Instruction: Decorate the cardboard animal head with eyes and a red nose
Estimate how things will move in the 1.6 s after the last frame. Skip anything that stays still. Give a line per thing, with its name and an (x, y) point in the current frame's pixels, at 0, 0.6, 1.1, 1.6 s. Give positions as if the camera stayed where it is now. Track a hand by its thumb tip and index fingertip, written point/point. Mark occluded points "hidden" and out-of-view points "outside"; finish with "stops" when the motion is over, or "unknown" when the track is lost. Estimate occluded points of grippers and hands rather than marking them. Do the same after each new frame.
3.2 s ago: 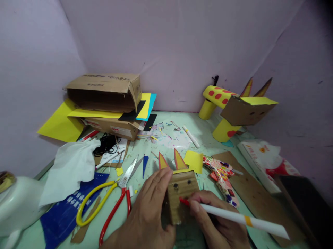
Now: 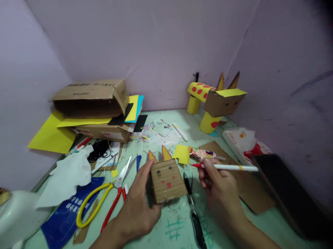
white marker with red tip: (225, 167) (218, 176) (217, 184) (221, 192)
left hand: (154, 195)/(152, 160) (153, 196)/(154, 162) (156, 202)/(157, 165) (166, 204)/(162, 167)
right hand: (205, 158)/(201, 166) (193, 169)/(191, 181) (189, 176)/(185, 184) (189, 184)/(185, 191)

